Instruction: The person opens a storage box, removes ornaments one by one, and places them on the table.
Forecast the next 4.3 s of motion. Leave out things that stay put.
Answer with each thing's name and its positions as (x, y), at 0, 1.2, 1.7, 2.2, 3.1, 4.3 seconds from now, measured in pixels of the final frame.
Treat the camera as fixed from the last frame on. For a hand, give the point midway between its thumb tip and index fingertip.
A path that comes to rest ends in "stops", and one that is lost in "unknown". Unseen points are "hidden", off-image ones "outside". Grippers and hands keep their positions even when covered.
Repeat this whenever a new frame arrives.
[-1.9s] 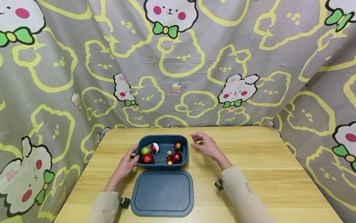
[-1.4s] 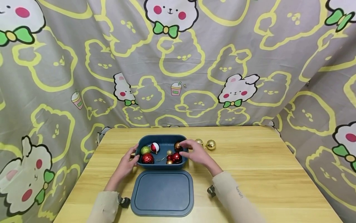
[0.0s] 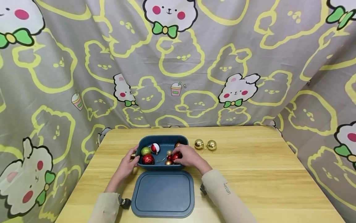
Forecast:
shiny plain red ball ornament: (177, 158) (178, 146) (183, 144) (190, 143) (210, 141) (224, 142)
right hand: (172, 159) (175, 146) (180, 144) (188, 142) (209, 140) (223, 140)

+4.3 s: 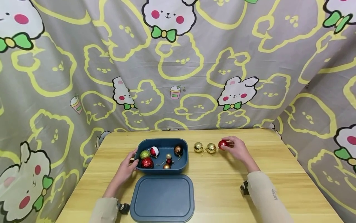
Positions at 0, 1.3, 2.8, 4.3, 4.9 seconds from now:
right hand: (223, 143) (222, 146) (224, 138) (158, 153) (147, 162)

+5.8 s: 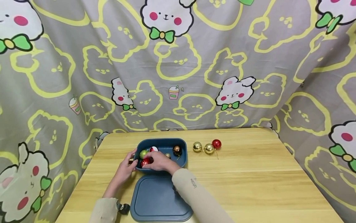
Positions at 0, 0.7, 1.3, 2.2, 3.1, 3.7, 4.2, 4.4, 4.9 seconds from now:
large patterned red ball ornament: (146, 162) (148, 160) (154, 154) (171, 149) (201, 142) (218, 140) (225, 141) (227, 143) (227, 145)
right hand: (142, 165) (143, 162) (150, 155) (169, 148) (200, 141) (218, 138) (226, 138) (227, 140) (227, 142)

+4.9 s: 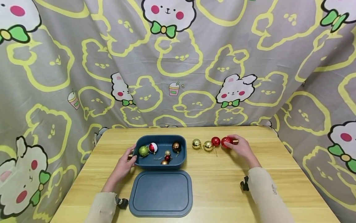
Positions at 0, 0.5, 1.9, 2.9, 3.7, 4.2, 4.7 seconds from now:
right hand: (227, 140) (227, 140) (227, 141) (230, 134) (196, 132) (172, 138) (156, 145)

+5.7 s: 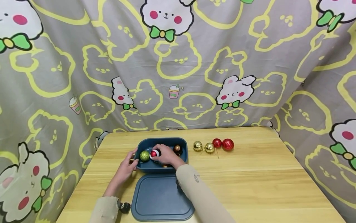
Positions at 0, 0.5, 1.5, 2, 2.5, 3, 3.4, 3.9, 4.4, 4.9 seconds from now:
red and white ball ornament: (155, 154) (155, 154) (156, 150) (160, 145) (169, 143) (187, 138) (205, 136) (224, 135) (238, 137) (242, 142)
right hand: (152, 156) (152, 155) (152, 151) (158, 147) (167, 144) (185, 138) (204, 136) (224, 135) (238, 137) (242, 141)

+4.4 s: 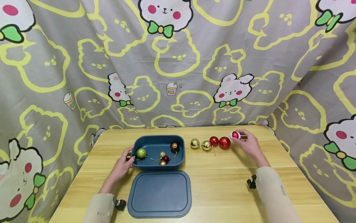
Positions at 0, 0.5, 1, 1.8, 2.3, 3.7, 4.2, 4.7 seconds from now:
red and white ball ornament: (235, 136) (239, 140) (237, 142) stops
right hand: (235, 135) (238, 140) (236, 142) (235, 142) (235, 142) (234, 131) (209, 132) (184, 139)

